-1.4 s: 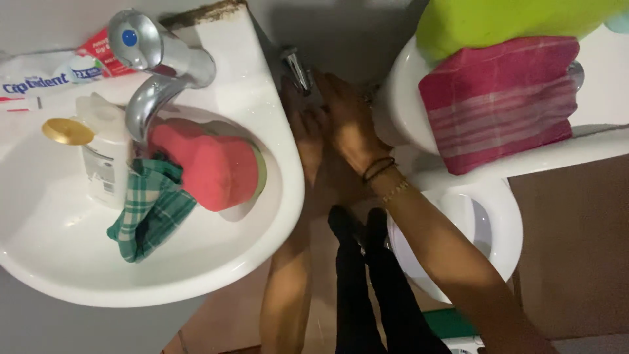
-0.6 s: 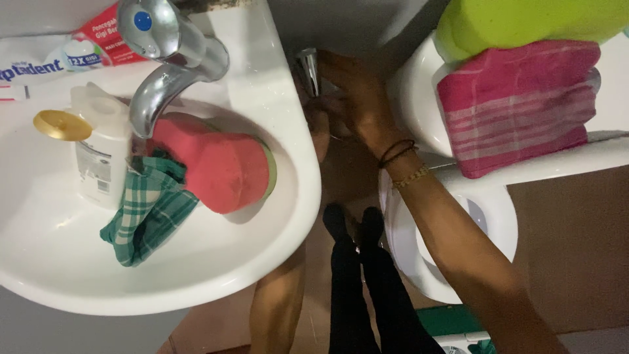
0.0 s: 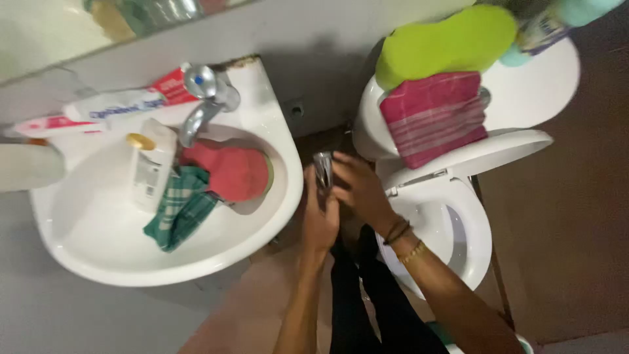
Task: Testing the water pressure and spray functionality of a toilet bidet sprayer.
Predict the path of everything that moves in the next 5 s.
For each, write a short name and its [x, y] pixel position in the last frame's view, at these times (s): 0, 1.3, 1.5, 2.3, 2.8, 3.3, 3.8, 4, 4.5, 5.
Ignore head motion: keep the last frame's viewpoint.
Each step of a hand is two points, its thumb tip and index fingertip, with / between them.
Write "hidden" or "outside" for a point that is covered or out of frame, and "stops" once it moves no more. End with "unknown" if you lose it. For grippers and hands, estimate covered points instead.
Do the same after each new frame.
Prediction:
chrome bidet sprayer: [323, 175] outside outside outside outside outside outside outside outside outside
left hand: [330, 193]/[316, 165] outside outside outside outside outside outside outside outside outside
right hand: [332, 189]/[327, 164] outside outside outside outside outside outside outside outside outside

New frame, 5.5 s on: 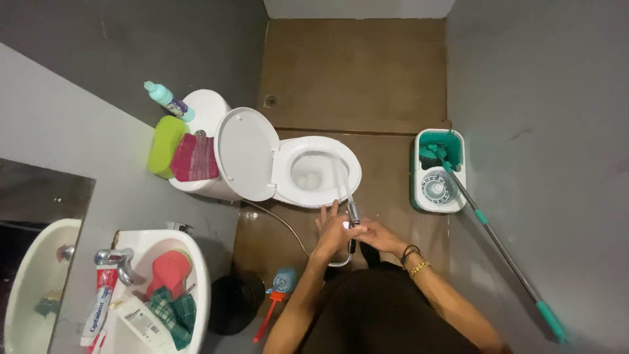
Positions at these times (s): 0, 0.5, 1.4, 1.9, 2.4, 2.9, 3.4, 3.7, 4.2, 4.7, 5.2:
chrome bidet sprayer: [353, 217] [358, 219] [360, 226] [361, 233] [363, 242] [365, 246] [361, 249] [353, 257] [342, 271] [326, 280] [305, 282]
left hand: [365, 232]/[352, 226] [370, 233]/[357, 226] [368, 242]/[357, 235] [370, 251]/[358, 240] [373, 261]/[363, 245] [376, 264]/[362, 248] [372, 267]/[355, 252] [364, 276]/[349, 262] [354, 291]/[342, 274] [338, 296]/[329, 284] [318, 296]/[310, 287]
right hand: [353, 236]/[349, 233] [356, 238]/[358, 237] [359, 245]/[360, 243] [362, 252]/[364, 250] [360, 262]/[358, 262] [363, 265]/[367, 268] [359, 271]/[361, 268] [351, 277]/[354, 275] [343, 293]/[346, 292] [326, 302]/[331, 300] [310, 303]/[311, 297]

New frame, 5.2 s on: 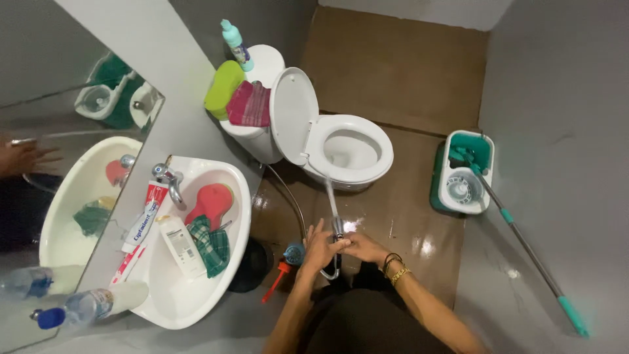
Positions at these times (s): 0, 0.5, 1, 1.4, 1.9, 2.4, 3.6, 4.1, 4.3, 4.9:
chrome bidet sprayer: [337, 231] [328, 221] [328, 195] [331, 182] [334, 180] [332, 177] [334, 157] [341, 155] [343, 154] [347, 155]
left hand: [349, 244]/[340, 237] [342, 232]/[331, 228] [340, 204]/[328, 200] [343, 190]/[333, 189] [346, 189]/[330, 184] [346, 186]/[334, 185] [345, 167]/[333, 164] [352, 163]/[341, 162] [354, 163]/[345, 163] [357, 166]/[345, 162]
right hand: [339, 249]/[339, 247] [333, 240]/[334, 241] [333, 213]/[336, 214] [336, 199]/[338, 198] [338, 197]/[340, 194] [336, 194]/[339, 192] [337, 174]/[336, 172] [342, 173]/[341, 171] [342, 172]/[344, 173] [347, 172]/[343, 169]

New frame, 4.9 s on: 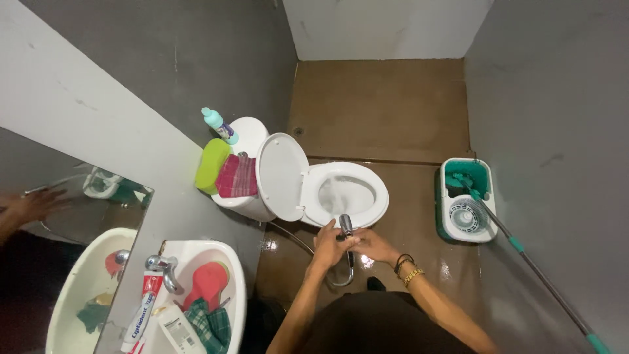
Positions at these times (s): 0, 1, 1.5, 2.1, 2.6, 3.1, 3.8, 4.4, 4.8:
chrome bidet sprayer: [346, 229] [365, 230] [367, 235] [371, 239] [375, 246] [378, 249] [382, 255] [389, 260] [388, 264]
left hand: [358, 241]/[345, 236] [376, 244]/[366, 235] [377, 250]/[368, 241] [380, 255]/[368, 243] [383, 263]/[375, 253] [385, 267]/[379, 252] [390, 273]/[380, 257] [396, 278]/[383, 262] [396, 284]/[384, 267]
right hand: [349, 248]/[345, 244] [367, 250]/[367, 244] [366, 255]/[366, 249] [372, 260]/[371, 250] [374, 267]/[373, 259] [377, 270]/[376, 264] [381, 275]/[381, 274] [385, 280]/[387, 277] [385, 284]/[387, 277]

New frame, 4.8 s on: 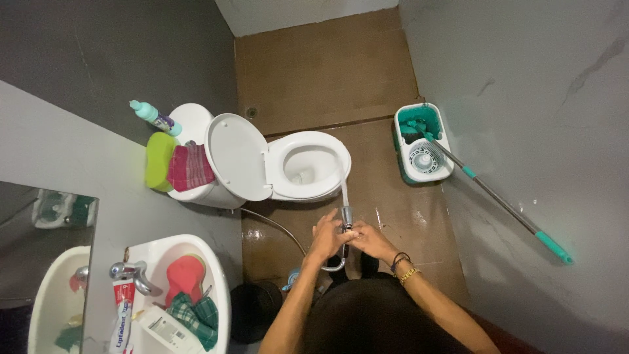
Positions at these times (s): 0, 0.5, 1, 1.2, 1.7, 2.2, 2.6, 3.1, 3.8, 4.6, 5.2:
chrome bidet sprayer: [347, 221] [350, 226] [351, 231] [351, 233] [349, 236] [347, 239] [342, 242] [333, 257] [325, 265] [322, 268] [314, 274]
left hand: [356, 237]/[344, 225] [360, 242]/[348, 232] [359, 247]/[348, 233] [359, 248]/[345, 234] [359, 250]/[345, 238] [357, 253]/[340, 242] [353, 256]/[342, 245] [342, 272]/[331, 262] [335, 281]/[323, 270] [331, 285]/[318, 273] [324, 288]/[310, 279]
right hand: [347, 241]/[348, 234] [349, 247]/[349, 243] [349, 252]/[352, 248] [351, 253]/[351, 249] [349, 256]/[350, 253] [349, 259]/[349, 255] [343, 263]/[342, 261] [333, 279]/[331, 274] [326, 288]/[327, 284] [324, 291]/[328, 289] [318, 296]/[319, 291]

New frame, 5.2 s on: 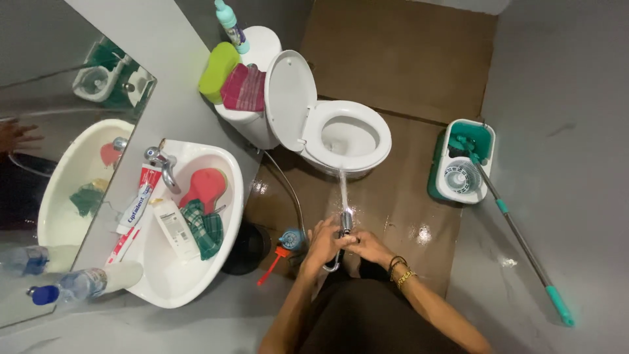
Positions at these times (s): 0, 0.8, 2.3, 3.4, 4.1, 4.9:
chrome bidet sprayer: [346, 226] [342, 229] [346, 225] [340, 218] [331, 211] [330, 209]
left hand: [353, 241]/[340, 229] [352, 245]/[341, 233] [360, 237]/[346, 228] [353, 231]/[339, 222] [342, 223]/[332, 215] [341, 223]/[328, 212]
right hand: [343, 247]/[344, 243] [343, 250]/[347, 248] [352, 245]/[354, 241] [346, 238]/[346, 234] [333, 231]/[333, 226] [334, 230]/[335, 222]

